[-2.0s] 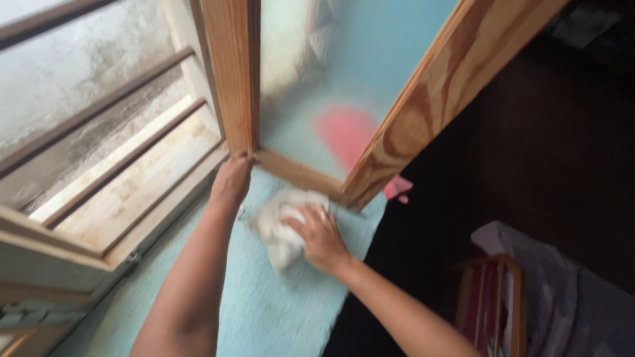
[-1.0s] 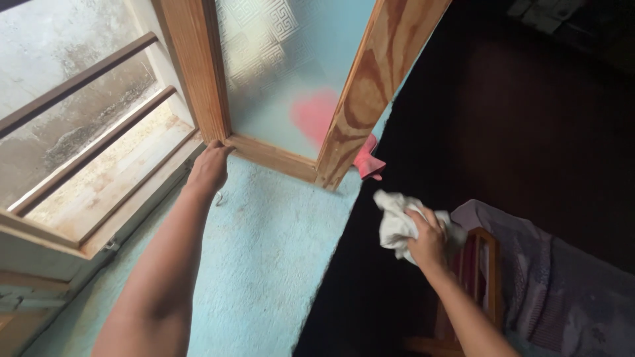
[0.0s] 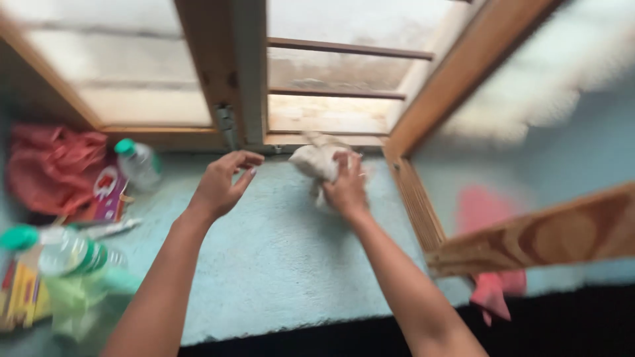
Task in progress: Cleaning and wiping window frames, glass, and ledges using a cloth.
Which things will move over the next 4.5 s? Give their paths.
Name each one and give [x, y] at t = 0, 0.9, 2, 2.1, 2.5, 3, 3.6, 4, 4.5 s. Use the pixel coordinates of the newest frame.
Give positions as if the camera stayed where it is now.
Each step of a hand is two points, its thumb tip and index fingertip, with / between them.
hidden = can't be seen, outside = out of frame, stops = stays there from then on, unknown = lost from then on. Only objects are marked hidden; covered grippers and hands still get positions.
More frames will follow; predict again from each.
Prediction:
off-white cleaning cloth: [325, 167] [253, 234] [311, 149] [325, 170] [315, 112] [323, 138] [333, 74] [361, 1] [403, 28]
left hand: [254, 171]/[259, 159] [156, 354]/[152, 337] [233, 185]/[237, 173] [236, 168]/[240, 159] [256, 144]/[261, 129] [258, 135]/[262, 125] [299, 62]/[308, 44] [318, 10]/[317, 2] [308, 22]/outside
right hand: [325, 181]/[336, 155] [266, 257]/[251, 230] [317, 162]/[317, 134] [320, 182]/[314, 166] [329, 126]/[329, 101] [334, 132]/[322, 113] [344, 66]/[334, 55] [351, 11]/outside [401, 28]/[419, 8]

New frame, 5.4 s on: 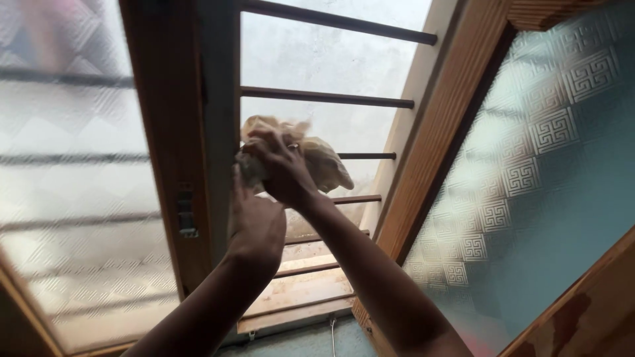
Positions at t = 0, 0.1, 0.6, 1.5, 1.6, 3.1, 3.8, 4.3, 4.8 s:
off-white cleaning cloth: [293, 154] [293, 160] [344, 167] [378, 121] [380, 113] [340, 56] outside [410, 12] outside
left hand: [274, 212]/[254, 225] [259, 220]/[247, 229] [256, 203]/[252, 216] [236, 119]/[240, 79] [236, 118]/[240, 80] [249, 123]/[239, 103] [251, 126]/[240, 110] [240, 128]/[231, 107] [246, 134]/[237, 111]
right hand: [254, 168]/[243, 148] [254, 178]/[244, 146] [327, 172]/[323, 154] [372, 111]/[375, 89] [388, 101]/[390, 73] [354, 50]/[337, 42] outside outside outside

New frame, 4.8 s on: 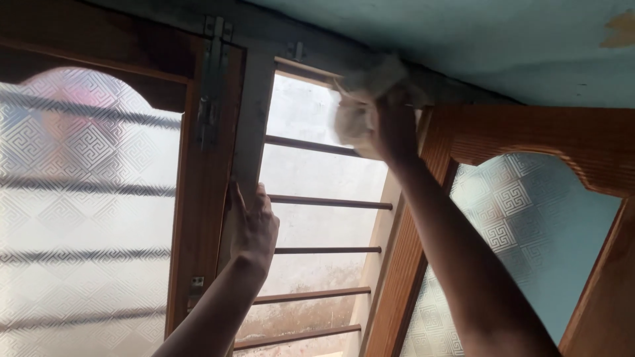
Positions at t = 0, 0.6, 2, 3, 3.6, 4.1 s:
off-white cleaning cloth: [369, 107] [334, 139] [403, 229] [400, 320] [393, 295] outside
left hand: [251, 228]/[246, 209] [256, 230]/[250, 211] [249, 236]/[246, 209] [274, 237]/[273, 202] [338, 349]/[332, 332] outside
right hand: [368, 118]/[374, 92] [332, 153]/[322, 158] [382, 221]/[379, 213] [391, 312]/[398, 307] [376, 303]/[372, 294] outside

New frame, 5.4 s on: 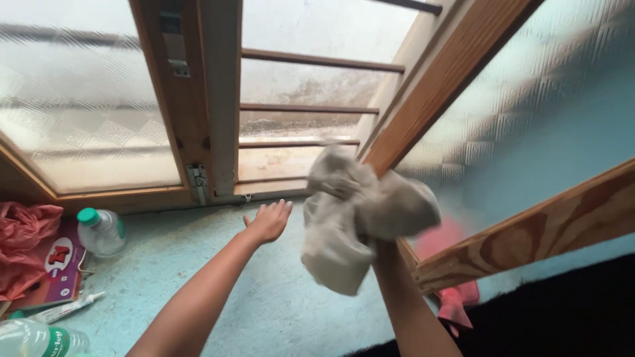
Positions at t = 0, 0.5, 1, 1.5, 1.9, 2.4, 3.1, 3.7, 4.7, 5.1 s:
off-white cleaning cloth: [357, 213] [362, 229] [386, 204] [353, 232] [304, 199] [231, 257] [234, 303] outside [213, 328] [228, 292]
left hand: [289, 206]/[282, 200] [369, 229]/[364, 189] [266, 168]/[262, 189] [252, 223]/[249, 215] [217, 236]/[212, 229] outside outside outside outside outside
right hand: [360, 184]/[356, 170] [378, 183]/[376, 169] [405, 193]/[403, 181] [336, 255]/[343, 231] [305, 216]/[301, 185] [253, 258]/[232, 234] [262, 328]/[231, 314] outside [230, 356]/[200, 343] [254, 305]/[225, 291]

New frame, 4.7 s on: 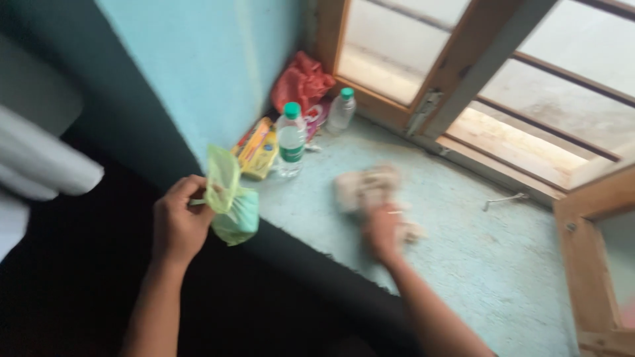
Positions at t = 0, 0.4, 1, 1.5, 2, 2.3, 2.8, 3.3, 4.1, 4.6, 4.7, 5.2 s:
off-white cleaning cloth: [372, 198] [406, 173] [497, 190] [502, 233] outside [533, 305] [577, 227] [617, 232] outside outside outside outside
green plastic bag with contents: [231, 202] [316, 169] [351, 125] [421, 122] stops
left hand: [218, 194]/[212, 187] [311, 160]/[308, 151] [333, 124]/[338, 122] [441, 178]/[461, 156] [475, 244]/[498, 242] [519, 257]/[563, 254] [507, 198]/[540, 195] [518, 204]/[557, 200] [545, 230]/[594, 238] [554, 233]/[583, 237] [550, 231]/[582, 236] [551, 232]/[588, 238]
right hand: [369, 225]/[360, 201] [415, 195]/[406, 169] [489, 209]/[496, 184] [493, 256]/[495, 228] outside [529, 328]/[533, 301] [560, 222]/[575, 203] [593, 244]/[612, 234] outside outside outside outside

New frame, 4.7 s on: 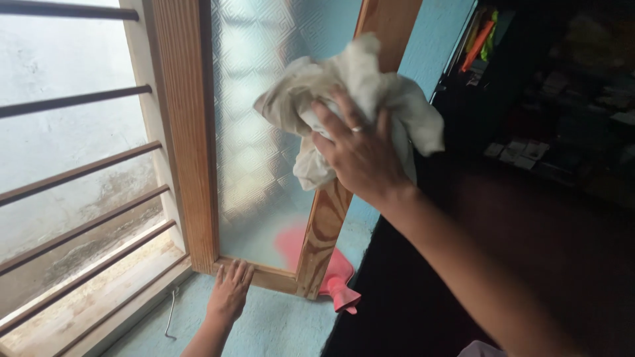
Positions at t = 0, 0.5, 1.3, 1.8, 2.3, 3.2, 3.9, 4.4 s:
off-white cleaning cloth: [345, 114] [308, 214] [283, 292] [255, 288] [296, 290] [260, 281] [289, 282] [266, 282]
left hand: [240, 287]/[249, 264] [242, 289]/[253, 263] [248, 293]/[256, 267] [212, 287]/[222, 260] [211, 297]/[229, 273] [223, 287]/[230, 279] [229, 280]/[232, 270] [227, 283]/[236, 276]
right hand: [324, 147]/[319, 136] [296, 236]/[300, 236] [275, 289]/[265, 281] [248, 287]/[231, 271] [295, 290]/[282, 271] [251, 281]/[240, 263] [285, 286]/[271, 271] [261, 284]/[247, 269]

